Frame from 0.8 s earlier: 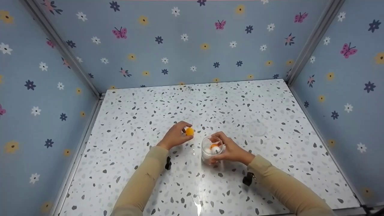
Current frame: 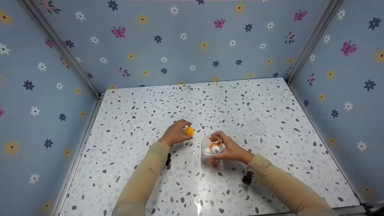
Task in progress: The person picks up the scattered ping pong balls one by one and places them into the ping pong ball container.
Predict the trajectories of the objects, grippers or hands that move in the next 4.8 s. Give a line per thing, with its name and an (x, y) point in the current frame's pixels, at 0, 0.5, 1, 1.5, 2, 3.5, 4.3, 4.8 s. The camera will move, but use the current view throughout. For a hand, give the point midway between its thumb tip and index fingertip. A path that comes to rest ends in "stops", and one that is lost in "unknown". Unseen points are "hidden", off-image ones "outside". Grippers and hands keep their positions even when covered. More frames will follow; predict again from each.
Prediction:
orange ping pong ball: (189, 131) (189, 131) (189, 131) (189, 130) (190, 129) (195, 130) (200, 131) (205, 134)
left hand: (188, 128) (188, 128) (187, 128) (187, 128) (188, 126) (193, 128) (199, 129) (203, 132)

